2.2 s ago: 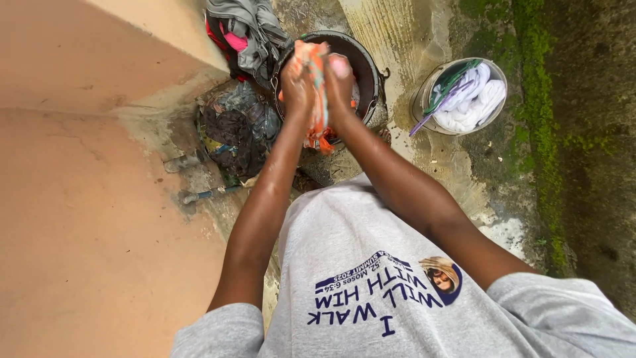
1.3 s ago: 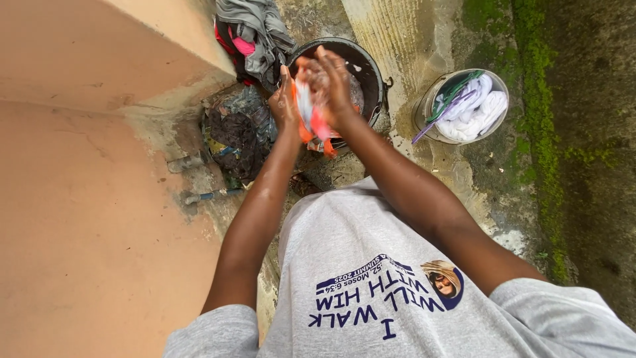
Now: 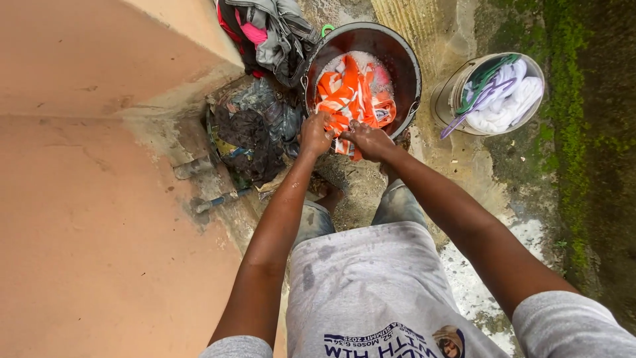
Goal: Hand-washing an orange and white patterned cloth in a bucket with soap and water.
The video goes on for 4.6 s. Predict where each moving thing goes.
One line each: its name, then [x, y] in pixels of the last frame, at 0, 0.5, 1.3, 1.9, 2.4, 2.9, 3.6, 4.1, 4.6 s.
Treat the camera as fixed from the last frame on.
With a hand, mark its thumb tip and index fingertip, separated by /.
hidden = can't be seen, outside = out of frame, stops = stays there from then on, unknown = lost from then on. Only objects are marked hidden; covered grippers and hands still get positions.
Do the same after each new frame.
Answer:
orange and white patterned cloth: [350, 101] [347, 102] [343, 110] [337, 125] [346, 125] [355, 126] [361, 138] [347, 136] [338, 131]
pink soap bar: [382, 76] [382, 76] hidden hidden hidden hidden [376, 122] [370, 133] [375, 114]
left hand: [334, 132]/[332, 121] [349, 141]/[337, 124] [325, 114]/[309, 98] [326, 145]/[318, 126] [332, 143]/[325, 137] [341, 141]/[329, 128] [345, 144]/[337, 133] [340, 126]/[342, 118] [331, 140]/[317, 135]
right hand: [356, 140]/[344, 137] [360, 119]/[352, 117] [349, 113]/[371, 83] [364, 107]/[364, 101] [351, 115]/[351, 105] [362, 111]/[365, 102] [371, 142]/[373, 120] [370, 140]/[374, 130] [358, 122]/[374, 99]

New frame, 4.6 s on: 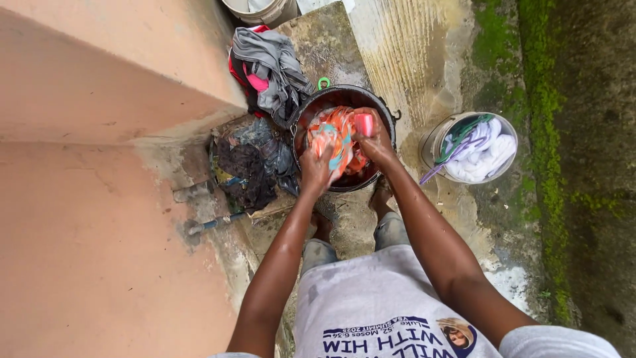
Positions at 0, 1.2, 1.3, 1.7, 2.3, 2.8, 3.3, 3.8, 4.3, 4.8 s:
orange and white patterned cloth: [335, 139] [346, 127] [343, 125] [337, 127] [337, 142] [342, 138] [339, 131] [333, 135] [339, 131] [320, 115]
pink soap bar: [365, 124] [371, 100] [368, 101] [364, 116] [323, 134] [320, 145] [368, 94] [339, 117] [359, 86] [352, 108]
left hand: [329, 145]/[317, 141] [335, 113]/[329, 113] [329, 107]/[327, 117] [335, 112]/[336, 114] [316, 96]/[330, 103] [328, 95]/[326, 101] [325, 111]/[327, 115] [321, 80]/[323, 79] [325, 99]/[324, 118] [279, 66]/[288, 58]
right hand: [353, 134]/[367, 116] [353, 108]/[351, 97] [349, 108]/[350, 100] [351, 109]/[349, 110] [311, 147]/[323, 112] [303, 149]/[305, 131] [350, 97]/[364, 88] [321, 114]/[333, 99] [344, 97]/[352, 88] [337, 120]/[337, 101]

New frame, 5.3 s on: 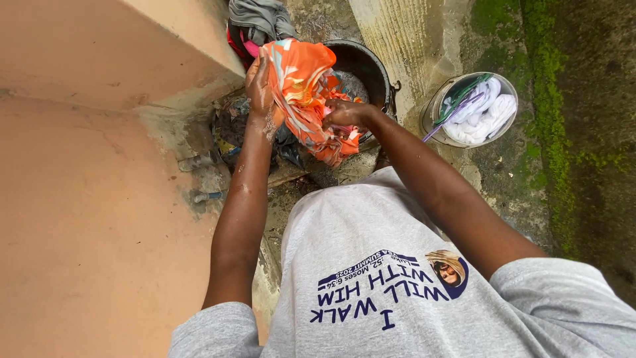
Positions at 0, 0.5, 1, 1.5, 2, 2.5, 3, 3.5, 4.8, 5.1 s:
orange and white patterned cloth: [308, 97] [312, 94] [317, 111] [326, 103] [329, 89] [326, 107] [306, 108] [323, 110] [322, 132] [321, 119]
pink soap bar: [338, 129] [333, 77] [308, 97] [353, 60] [351, 54] [333, 87] [318, 114] [346, 59] [332, 87] [343, 89]
left hand: [259, 55]/[273, 49] [279, 70]/[287, 61] [293, 55]/[303, 54] [308, 44]/[306, 43] [294, 62]/[317, 76] [307, 71]/[316, 78] [297, 71]/[297, 71] [288, 81]/[306, 87] [311, 70]/[311, 76] [286, 81]/[298, 82]
right hand: [323, 127]/[323, 111] [336, 42]/[324, 41] [289, 104]/[307, 69] [341, 57]/[353, 52] [324, 65]/[322, 52] [339, 54]/[331, 62] [295, 106]/[304, 85] [319, 78]/[331, 52] [316, 80]/[322, 80] [332, 72]/[323, 76]

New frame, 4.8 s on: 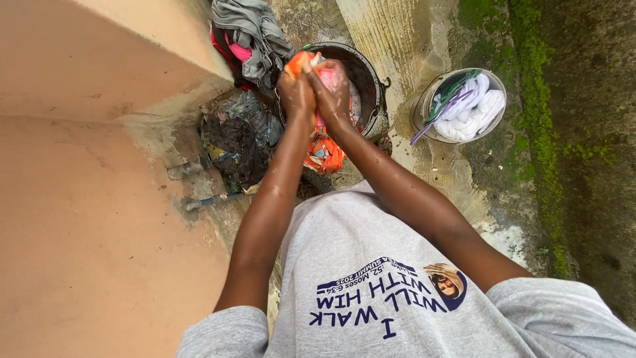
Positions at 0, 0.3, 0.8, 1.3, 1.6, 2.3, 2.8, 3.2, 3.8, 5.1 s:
orange and white patterned cloth: [318, 124] [317, 112] [318, 124] [317, 125] [328, 114] [319, 105] [324, 103] [313, 106] [318, 119] [302, 87]
pink soap bar: [327, 78] [338, 80] [329, 88] [318, 91] [349, 83] [348, 63] [349, 80] [313, 79] [326, 74] [330, 57]
left hand: [305, 61]/[305, 67] [279, 73]/[291, 74] [295, 65]/[299, 77] [307, 76]/[314, 78] [317, 92]/[322, 87] [293, 76]/[303, 105] [316, 68]/[322, 71] [298, 53]/[319, 55] [295, 79]/[286, 90] [268, 73]/[290, 68]
right hand: [310, 71]/[317, 71] [326, 62]/[318, 66] [323, 83]/[322, 92] [299, 97]/[320, 79] [332, 75]/[329, 73] [322, 64]/[329, 61] [335, 65]/[331, 67] [299, 87]/[317, 59] [314, 82]/[337, 53] [304, 67]/[326, 45]

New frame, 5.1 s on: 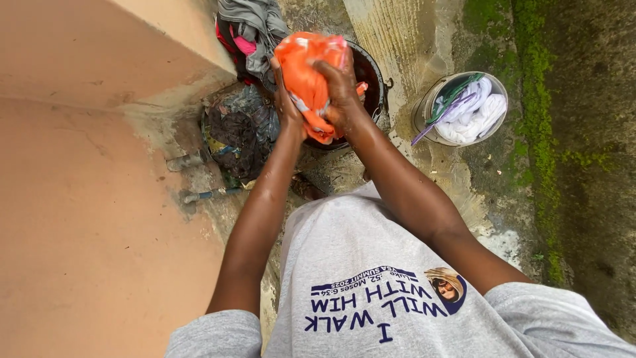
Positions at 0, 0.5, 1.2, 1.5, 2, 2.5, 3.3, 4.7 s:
orange and white patterned cloth: [309, 82] [334, 101] [326, 108] [316, 100] [316, 103] [315, 108] [312, 128] [309, 115]
pink soap bar: [339, 53] [355, 71] [352, 77] [306, 98] [315, 87] [310, 95] [341, 41] [326, 29]
left hand: [275, 66]/[297, 62] [310, 77]/[313, 75] [316, 93]/[317, 85] [301, 78]/[305, 80] [294, 68]/[311, 70] [286, 74]/[307, 74] [287, 61]/[285, 68] [297, 67]/[302, 69]
right hand: [313, 61]/[334, 41] [337, 65]/[329, 61] [336, 66]/[331, 71] [291, 105]/[318, 81] [299, 100]/[325, 73] [295, 103]/[318, 78] [326, 38]/[344, 31] [312, 53]/[314, 57]

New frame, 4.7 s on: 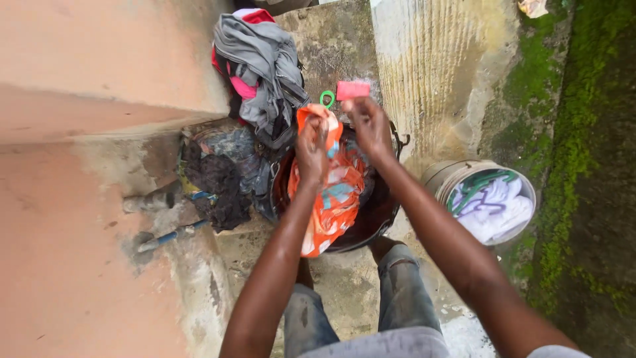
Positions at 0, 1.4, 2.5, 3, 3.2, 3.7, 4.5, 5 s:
orange and white patterned cloth: [328, 184] [349, 171] [356, 192] [332, 178] [356, 210] [351, 177] [348, 184] [347, 169]
left hand: [326, 124]/[330, 122] [336, 138]/[336, 136] [348, 187]/[355, 181] [330, 162]/[313, 145] [356, 218]/[349, 184] [338, 162]/[349, 155] [341, 161]/[343, 167] [330, 124]/[342, 134]
right hand: [347, 105]/[347, 104] [328, 186]/[353, 174] [374, 160]/[358, 157] [348, 177]/[343, 176] [366, 164]/[348, 171] [355, 181]/[367, 179] [367, 161]/[368, 161] [339, 177]/[374, 169]

